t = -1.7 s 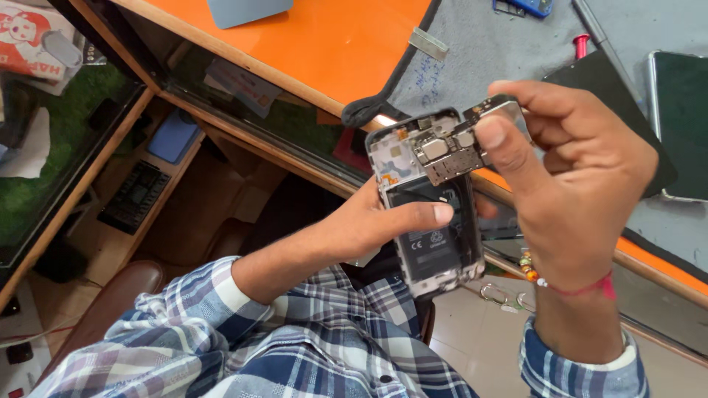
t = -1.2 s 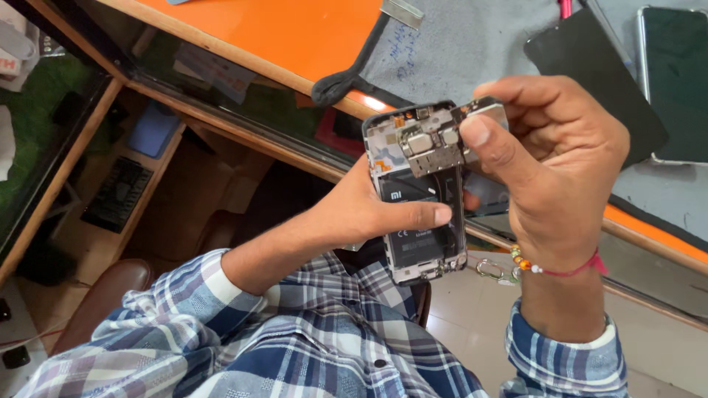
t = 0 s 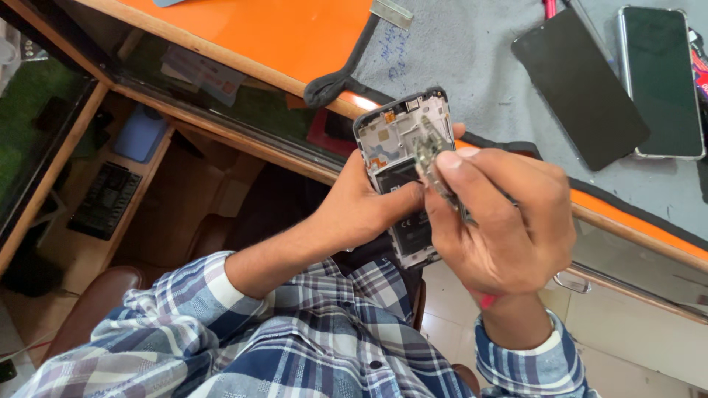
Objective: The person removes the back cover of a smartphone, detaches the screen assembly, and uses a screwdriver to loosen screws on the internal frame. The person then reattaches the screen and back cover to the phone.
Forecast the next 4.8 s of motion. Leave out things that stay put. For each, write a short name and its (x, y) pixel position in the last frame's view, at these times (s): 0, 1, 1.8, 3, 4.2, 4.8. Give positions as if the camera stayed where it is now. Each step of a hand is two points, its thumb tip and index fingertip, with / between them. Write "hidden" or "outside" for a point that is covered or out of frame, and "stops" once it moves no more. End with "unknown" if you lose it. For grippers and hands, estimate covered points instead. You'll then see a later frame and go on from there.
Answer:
opened smartphone frame with battery: (407, 179) (421, 195) (423, 203) (421, 192) (384, 275) (384, 269)
phone motherboard: (437, 164) (418, 142) (427, 152) (420, 155) (398, 241) (390, 243)
left hand: (434, 186)/(450, 134) (394, 173)/(434, 159) (410, 168)/(455, 159) (384, 120)/(452, 142) (407, 246)/(413, 221) (400, 247)/(397, 234)
right hand: (426, 169)/(442, 158) (422, 189)/(442, 154) (466, 167)/(486, 129) (458, 185)/(466, 133) (408, 262)/(424, 227) (408, 262)/(419, 237)

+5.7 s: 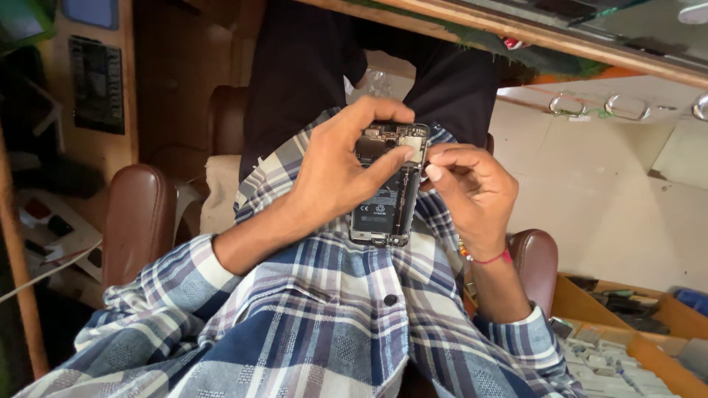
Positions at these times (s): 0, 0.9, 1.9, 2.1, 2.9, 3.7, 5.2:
opened smartphone frame with battery: (388, 185) (436, 149) outside outside outside outside outside
phone motherboard: (394, 144) (457, 105) outside outside outside outside outside
left hand: (408, 151)/(401, 117) (436, 116)/(448, 107) outside outside outside outside outside
right hand: (435, 170)/(437, 159) (498, 113)/(530, 66) outside outside outside outside outside

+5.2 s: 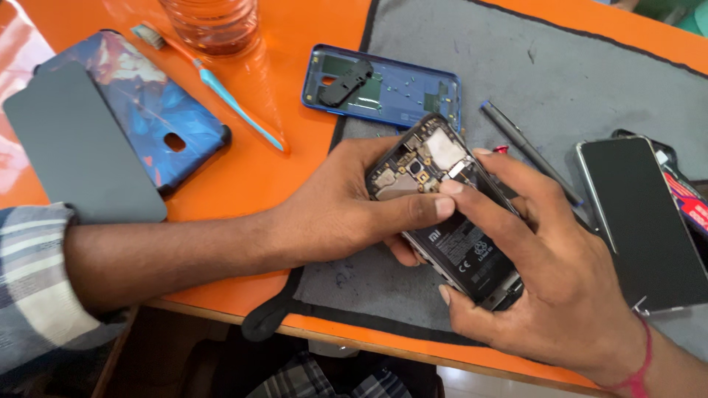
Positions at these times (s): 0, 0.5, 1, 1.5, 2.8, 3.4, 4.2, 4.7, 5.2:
opened smartphone frame with battery: (454, 216) (455, 265) (454, 265) (442, 263) (447, 273) (445, 271) (447, 272) (444, 272) (440, 265)
phone motherboard: (418, 163) (426, 195) (429, 201) (422, 202) stops
left hand: (441, 205)/(444, 188) (445, 235)/(444, 227) (444, 240)/(447, 231) (433, 243)/(439, 236) (430, 238)/(441, 241) stops
right hand: (449, 293)/(448, 187) (600, 123)/(598, 104) (475, 157)/(473, 145) (476, 187)/(474, 171) (440, 204)/(439, 184) (441, 205)/(439, 187) (445, 204)/(437, 181) (444, 199)/(438, 181) (434, 213)/(435, 195)

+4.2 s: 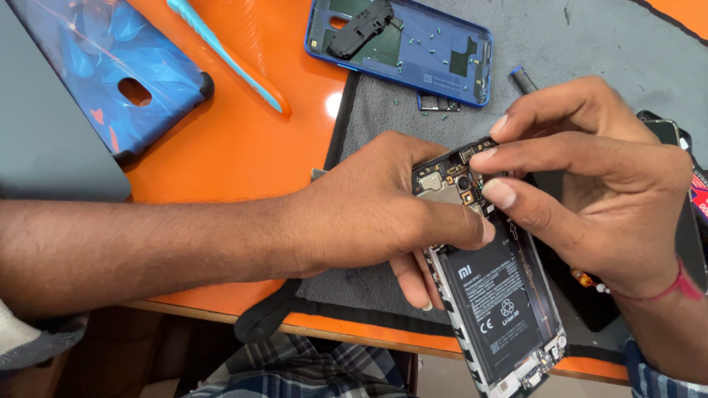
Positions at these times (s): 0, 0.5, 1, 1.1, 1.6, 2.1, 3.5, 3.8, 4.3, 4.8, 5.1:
opened smartphone frame with battery: (489, 271) (487, 270) (480, 260) (480, 256) (480, 258) (477, 257) (489, 259) (492, 260) stops
phone motherboard: (462, 181) (462, 181) (458, 180) (457, 177) (458, 182) (456, 181) (461, 171) (464, 171) (462, 169) (456, 165) (456, 167)
red precision screwdriver: (533, 130) (533, 130) (533, 130) (533, 130) (533, 130) (533, 130) (533, 130) (523, 127) (570, 88) (624, 144) (614, 150)
left hand: (482, 233)/(478, 230) (481, 233)/(478, 230) (483, 227)/(478, 228) (481, 226)/(479, 224) (479, 230)/(475, 228) (478, 229)/(476, 226) (486, 220)/(480, 221) (491, 218)/(480, 219) (491, 216)/(482, 219) (488, 210)/(480, 218) (481, 213)/(477, 220)
right hand: (495, 187)/(492, 158) (494, 181)/(491, 157) (478, 196)/(489, 175) (478, 194)/(490, 177) (480, 186)/(495, 168) (479, 184)/(493, 170) (591, 94)/(584, 75) (520, 138)/(519, 102) (539, 114)/(638, 47) (577, 154)/(603, 119) (559, 152)/(571, 129)

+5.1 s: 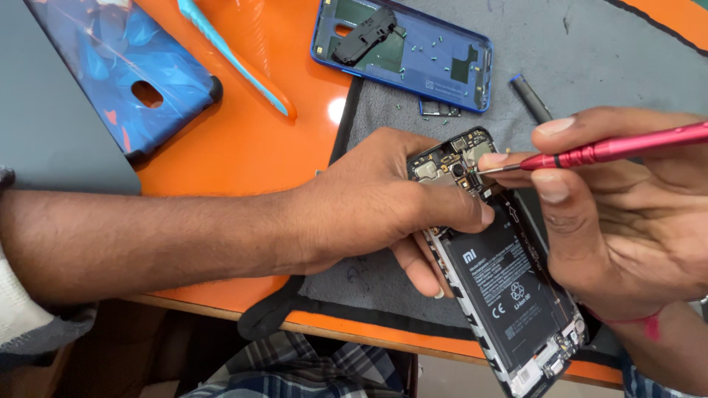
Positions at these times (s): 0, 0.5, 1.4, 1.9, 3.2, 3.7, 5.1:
opened smartphone frame with battery: (497, 263) (494, 263) (486, 261) (485, 263) (483, 264) (487, 261) (625, 115)
red precision screwdriver: (608, 150) (604, 145) (630, 156) (625, 146) (626, 154) (628, 87) hidden
left hand: (481, 213)/(478, 221) (480, 216)/(475, 220) (478, 229)/(476, 222) (479, 229)/(476, 223) (477, 232)/(476, 228) (483, 225)/(481, 221) (498, 152)/(483, 130)
right hand: (555, 152)/(566, 130) (544, 151)/(541, 140) (604, 143)/(618, 126) (584, 151)/(589, 124) (599, 145)/(598, 138) (600, 95)/(607, 86) outside/(563, 112)

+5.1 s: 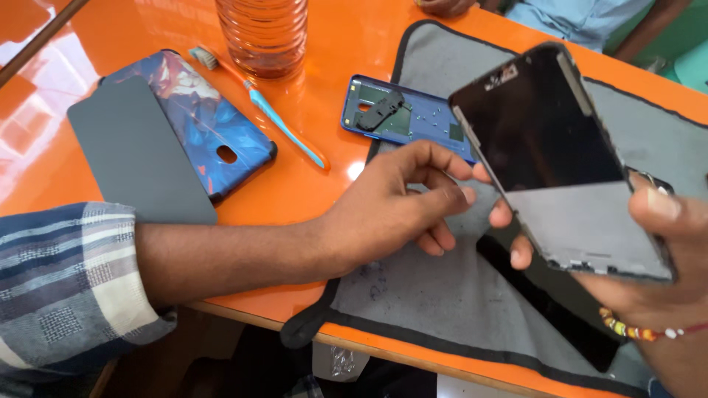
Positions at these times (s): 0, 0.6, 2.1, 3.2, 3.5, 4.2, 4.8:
opened smartphone frame with battery: (559, 166) (502, 194) (469, 263) (470, 261) (470, 261) (466, 256) (465, 195)
phone motherboard: hidden (458, 136) (454, 184) (456, 190) (450, 197) (443, 180) (422, 149)
red precision screwdriver: hidden hidden (518, 156) (617, 171) (579, 142) (527, 150) hidden
left hand: (471, 194)/(465, 182) (461, 224)/(480, 189) (455, 195)/(464, 233) (457, 202)/(459, 255) (452, 210)/(459, 256) (446, 194)/(459, 236) (412, 139)/(463, 192)
right hand: (647, 195)/(523, 167) (509, 258)/(515, 165) (527, 187)/(524, 129) (627, 177)/(631, 161) (569, 155)/(650, 93) (531, 173)/(525, 123) (477, 275)/(477, 187)

